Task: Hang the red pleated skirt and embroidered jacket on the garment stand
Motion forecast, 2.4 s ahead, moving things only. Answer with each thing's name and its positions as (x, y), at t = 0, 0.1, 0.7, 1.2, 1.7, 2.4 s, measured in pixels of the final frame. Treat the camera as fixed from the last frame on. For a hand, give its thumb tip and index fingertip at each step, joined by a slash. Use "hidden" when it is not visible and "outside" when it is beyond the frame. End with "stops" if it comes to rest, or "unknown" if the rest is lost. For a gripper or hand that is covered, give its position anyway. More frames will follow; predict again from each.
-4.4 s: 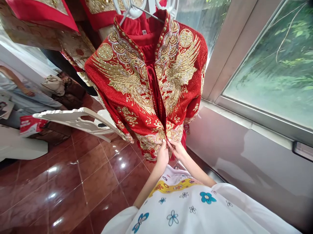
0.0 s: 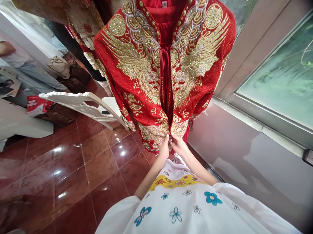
left hand: (169, 135)/(169, 135) (169, 134)/(170, 134) (169, 137)/(168, 142) (164, 131)/(162, 138) (169, 124)/(164, 123) (170, 121)/(166, 119)
right hand: (171, 135)/(173, 134) (171, 135)/(172, 135) (176, 137)/(178, 136) (177, 134)/(179, 133) (177, 128)/(179, 127) (175, 124)/(178, 123)

